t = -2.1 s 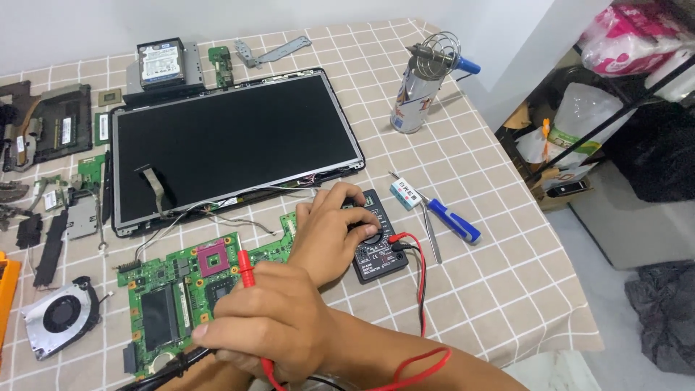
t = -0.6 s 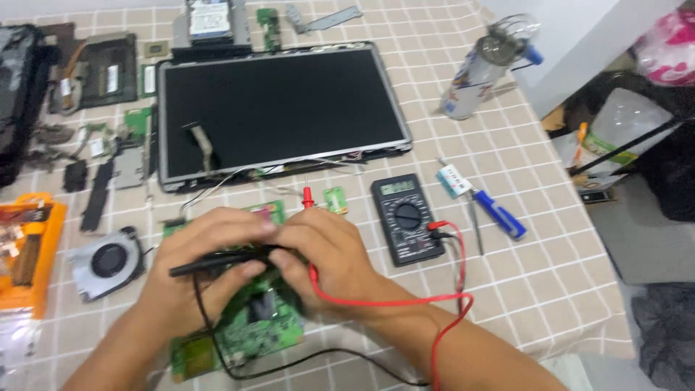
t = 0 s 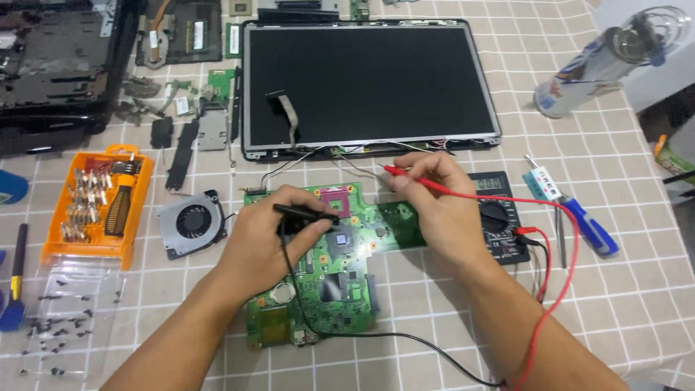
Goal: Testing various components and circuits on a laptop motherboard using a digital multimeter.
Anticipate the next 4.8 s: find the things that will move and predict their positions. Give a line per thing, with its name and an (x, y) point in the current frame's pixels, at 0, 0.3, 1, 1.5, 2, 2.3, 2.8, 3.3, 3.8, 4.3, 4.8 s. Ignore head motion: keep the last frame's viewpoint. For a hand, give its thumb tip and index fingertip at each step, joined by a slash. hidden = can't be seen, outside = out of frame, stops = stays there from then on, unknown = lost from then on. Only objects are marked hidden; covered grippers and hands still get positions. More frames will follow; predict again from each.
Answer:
red multimeter test probe: (421, 181) (394, 191) (393, 192) (393, 191) (393, 191) (392, 191) (392, 193) (456, 163) (425, 286) (393, 274) (391, 275)
black multimeter test probe: (304, 213) (322, 232) (332, 242) (331, 245) (330, 244) (330, 244) (331, 243) (333, 245) (349, 177) (367, 182) (368, 183)
left hand: (328, 222)/(323, 207) (343, 236)/(343, 224) (353, 245)/(343, 239) (350, 248)/(344, 241) (349, 249)/(339, 240) (350, 247)/(340, 241) (350, 247)/(339, 242) (356, 254)/(353, 239) (361, 191)/(346, 141) (374, 192)/(369, 148) (375, 193)/(370, 148)
right hand: (392, 180)/(407, 181) (380, 196)/(393, 175) (375, 194)/(388, 190) (375, 191)/(388, 191) (377, 193)/(391, 200) (376, 195)/(388, 198) (375, 194)/(388, 198) (443, 155)/(460, 153) (417, 284)/(422, 289) (395, 277)/(393, 285) (389, 276)/(391, 283)

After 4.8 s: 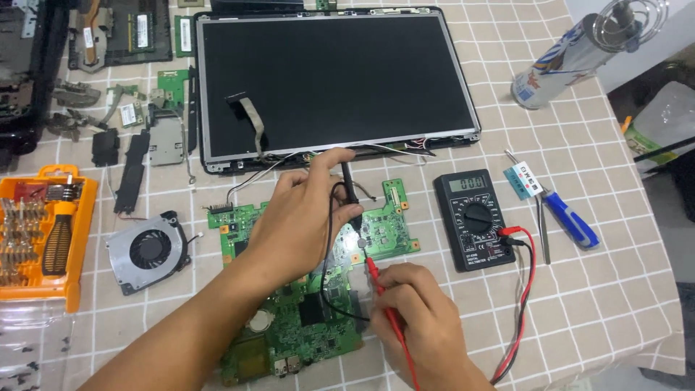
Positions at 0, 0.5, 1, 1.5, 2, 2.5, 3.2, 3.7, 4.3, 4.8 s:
red multimeter test probe: (382, 294) (383, 294) (382, 293) (381, 293) (382, 293) (424, 288) (421, 286) (422, 286) (599, 283) (513, 232)
black multimeter test probe: (351, 195) (352, 194) (352, 194) (351, 194) (353, 195) (361, 206) (364, 224) (364, 226) (347, 232) (464, 295)
left hand: (359, 207)/(350, 157) (360, 209)/(352, 156) (359, 213)/(351, 159) (359, 212)/(353, 159) (360, 212)/(354, 159) (373, 224)/(352, 185) (379, 242)/(355, 212) (380, 240)/(356, 218) (375, 235)/(369, 223) (443, 293)/(480, 255)
right hand: (379, 295)/(383, 304) (378, 295)/(385, 306) (382, 296)/(388, 303) (384, 298)/(388, 306) (390, 298)/(390, 304) (416, 290)/(418, 298) (417, 290)/(415, 294) (416, 295)/(418, 295) (573, 266)/(582, 260) (476, 218)/(497, 210)

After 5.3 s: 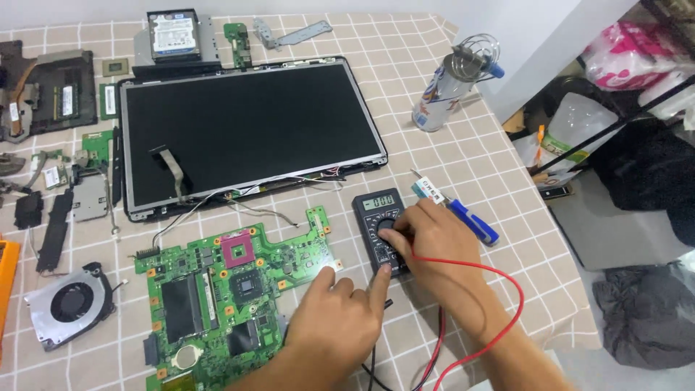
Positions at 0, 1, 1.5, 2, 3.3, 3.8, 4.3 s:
red multimeter test probe: (408, 250) (556, 352) hidden hidden (465, 346) (306, 248) (314, 229)
black multimeter test probe: (382, 305) (389, 312) (391, 311) (377, 313) (291, 267) (204, 244) (229, 249)
left hand: (358, 312)/(386, 269) (359, 313)/(387, 270) (367, 314)/(390, 264) (368, 298)/(394, 266) (315, 268)/(316, 259) (216, 239)/(220, 243) (250, 255)/(245, 242)
right hand: (383, 232)/(401, 231) (573, 314)/(557, 302) unknown

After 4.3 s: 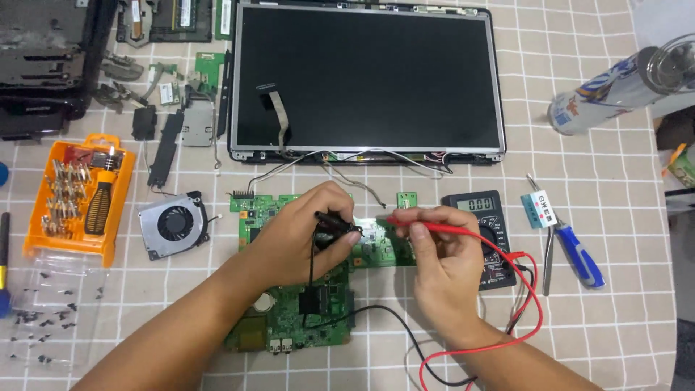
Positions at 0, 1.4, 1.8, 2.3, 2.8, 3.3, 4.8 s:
red multimeter test probe: (424, 225) (417, 274) (416, 271) (419, 272) (418, 270) (417, 271) (424, 281)
black multimeter test probe: (337, 223) (349, 231) (350, 226) (352, 227) (350, 224) (351, 224) (350, 239)
left hand: (355, 235)/(353, 220) (359, 243)/(365, 233) (359, 240)/(364, 228) (360, 241)/(363, 228) (361, 240)/(365, 226) (362, 240)/(364, 224) (359, 252)/(363, 239)
right hand: (418, 225)/(429, 217) (396, 264)/(407, 268) (396, 263)/(408, 269) (398, 261)/(410, 268) (399, 260)/(412, 265) (398, 259)/(412, 265) (401, 268)/(416, 276)

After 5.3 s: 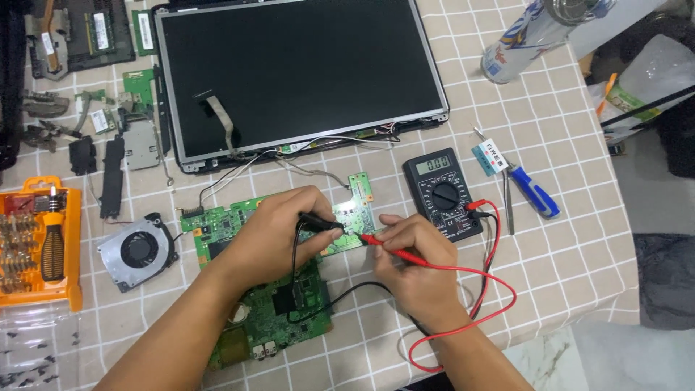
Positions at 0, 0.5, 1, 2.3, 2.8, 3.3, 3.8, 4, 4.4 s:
red multimeter test probe: (394, 250) (407, 238) (390, 232) (385, 235) (386, 236) (417, 251) (532, 272) (536, 270) (499, 255)
black multimeter test probe: (320, 223) (319, 216) (309, 212) (315, 211) (315, 212) (346, 257) (508, 262) (526, 299) (493, 295)
left hand: (335, 234)/(331, 222) (341, 226)/(333, 219) (330, 214)/(323, 211) (333, 214)/(326, 209) (334, 215)/(328, 211) (369, 256)/(368, 250) (418, 252)/(428, 246) (445, 218)/(452, 198) (454, 205)/(457, 199)
right hand: (371, 244)/(385, 251) (393, 232)/(400, 234) (380, 232)/(383, 229) (375, 236)/(377, 232) (376, 236)/(378, 232) (403, 251)/(395, 247) (494, 265)/(512, 251) (509, 275)/(501, 273) (496, 262)/(470, 256)

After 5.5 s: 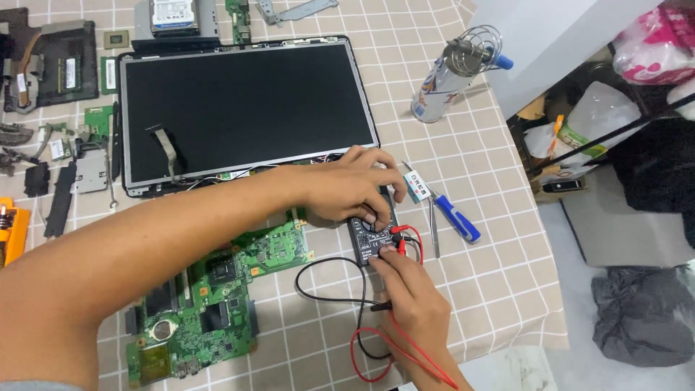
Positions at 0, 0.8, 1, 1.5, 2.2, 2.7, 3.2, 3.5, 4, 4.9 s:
red multimeter test probe: (402, 272) (298, 310) (276, 284) (301, 249) (289, 266) stops
black multimeter test probe: (383, 306) (275, 374) (207, 327) (215, 253) (222, 256) stops
left hand: (376, 221)/(374, 233) (267, 389)/(288, 361) (243, 330)/(235, 322) (242, 254)/(226, 245) (246, 254)/(237, 248) (247, 255)/(240, 246) stops
right hand: (406, 289)/(374, 259) (258, 374)/(280, 292) (219, 366)/(230, 295) (336, 251)/(292, 252) (283, 268)/(277, 270) stops

